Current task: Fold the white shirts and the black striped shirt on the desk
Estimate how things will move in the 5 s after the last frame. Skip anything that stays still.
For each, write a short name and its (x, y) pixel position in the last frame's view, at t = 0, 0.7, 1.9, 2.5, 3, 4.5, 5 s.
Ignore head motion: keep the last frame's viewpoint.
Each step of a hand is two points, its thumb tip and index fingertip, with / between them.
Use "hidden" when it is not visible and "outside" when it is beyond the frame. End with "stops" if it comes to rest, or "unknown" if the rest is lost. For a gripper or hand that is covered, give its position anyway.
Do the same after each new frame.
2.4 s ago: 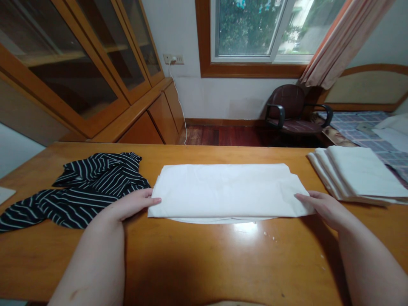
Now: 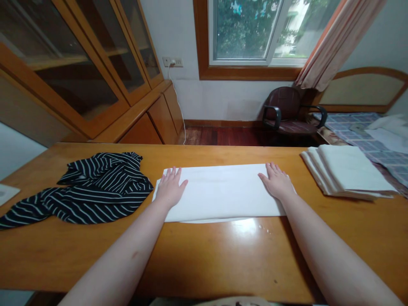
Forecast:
white shirt: (224, 193) (225, 179) (226, 175) (226, 175) (226, 175) (238, 174) (234, 179)
left hand: (185, 180)/(179, 169) (189, 166)/(180, 157) (188, 180)/(183, 170) (179, 178)/(172, 169) (174, 181)/(162, 171) (233, 187)/(224, 174) (192, 175)/(191, 166)
right hand: (260, 173)/(268, 164) (262, 164)/(270, 156) (255, 178)/(261, 167) (260, 178)/(266, 168) (256, 178)/(261, 169) (224, 214)/(224, 211) (232, 207)/(233, 212)

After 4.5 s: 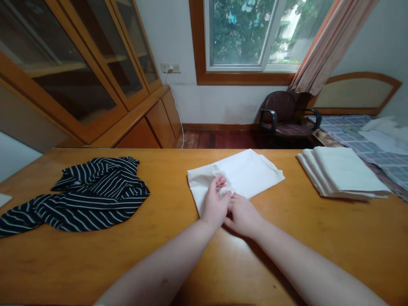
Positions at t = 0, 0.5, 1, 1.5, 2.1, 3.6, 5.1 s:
white shirt: (235, 177) (231, 183) (226, 184) stops
left hand: (230, 191)/(221, 177) (189, 178)/(188, 170) (200, 204)/(200, 198) (210, 197)/(210, 189) (208, 198)/(204, 199) (236, 199)/(236, 183) (237, 199)/(232, 179)
right hand: (221, 218)/(222, 214) (229, 211)/(231, 215) (240, 205)/(236, 206) (243, 190)/(239, 190) (244, 188)/(249, 185) (251, 204)/(251, 193) (236, 190)/(232, 179)

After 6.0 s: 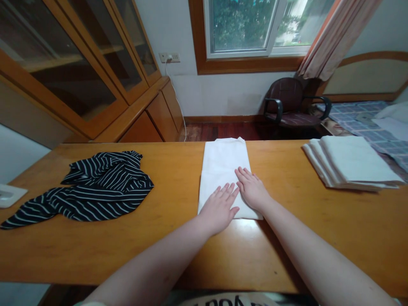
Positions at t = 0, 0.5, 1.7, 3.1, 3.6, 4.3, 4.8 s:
white shirt: (226, 177) (226, 177) (227, 177) (228, 176) (227, 174) (220, 170) (224, 166)
left hand: (239, 209)/(239, 189) (215, 201)/(215, 183) (214, 189)/(212, 176) (213, 210)/(233, 201) (208, 191)/(216, 185) (195, 178)/(187, 159) (208, 176)/(202, 168)

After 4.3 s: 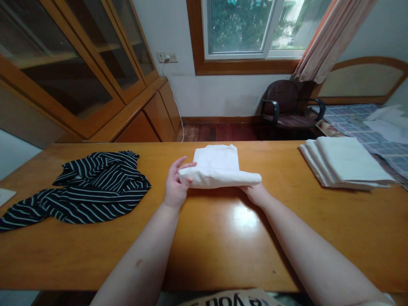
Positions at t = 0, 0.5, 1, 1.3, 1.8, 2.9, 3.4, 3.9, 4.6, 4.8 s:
white shirt: (219, 170) (222, 166) (221, 169) (221, 174) (220, 177) (218, 180) stops
left hand: (193, 178)/(185, 159) (206, 176)/(200, 169) (203, 172)/(202, 170) (201, 175)/(198, 176) (202, 179)/(195, 175) (223, 188)/(222, 172) (227, 192)/(222, 172) (216, 177)/(207, 164) (223, 187)/(222, 175) (228, 194)/(226, 177)
right hand: (236, 183)/(231, 176) (239, 177)/(237, 175) (243, 172)/(242, 174) (243, 173)/(244, 176) (242, 175)/(243, 171) (241, 174)/(241, 180) (231, 175)/(230, 166) (224, 174)/(232, 161) (231, 169)/(233, 161) (227, 170)/(226, 160)

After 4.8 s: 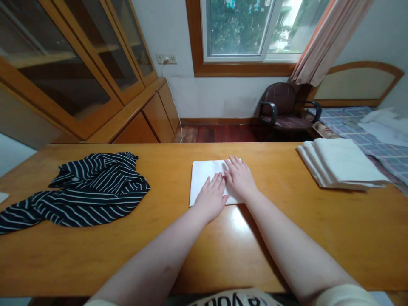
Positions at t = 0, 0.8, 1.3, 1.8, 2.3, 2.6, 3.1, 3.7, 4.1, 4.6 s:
left hand: (228, 194)/(226, 177) (201, 179)/(193, 168) (221, 184)/(214, 168) (219, 186)/(217, 176) (226, 192)/(215, 174) (211, 177)/(202, 165) (197, 172)/(181, 165) (193, 169)/(184, 158) (197, 170)/(208, 169) (196, 170)/(208, 171)
right hand: (227, 170)/(226, 161) (227, 171)/(227, 160) (226, 170)/(226, 160) (228, 170)/(237, 174) (221, 176)/(218, 166) (221, 176)/(220, 166) (221, 177)/(222, 166) (228, 168)/(232, 159) (231, 165)/(233, 158) (230, 165)/(223, 171)

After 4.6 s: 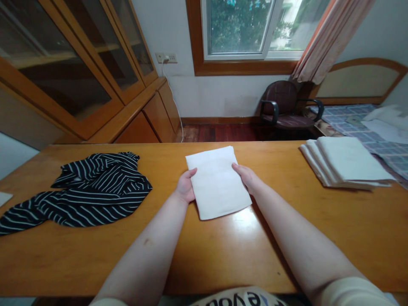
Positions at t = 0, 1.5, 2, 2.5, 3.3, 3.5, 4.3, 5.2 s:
white shirt: (217, 182) hidden (360, 158) (362, 158) (369, 160) stops
black striped shirt: (94, 191) (94, 191) (94, 191) (94, 191) (94, 191) (94, 191) (94, 192) (145, 190)
left hand: (198, 170)/(210, 171) (202, 170)/(208, 169) (203, 171)/(208, 169) (203, 171)/(208, 170) (205, 171)/(209, 171) (206, 172)/(209, 171) (160, 175)/(144, 174) (192, 176)/(193, 172)

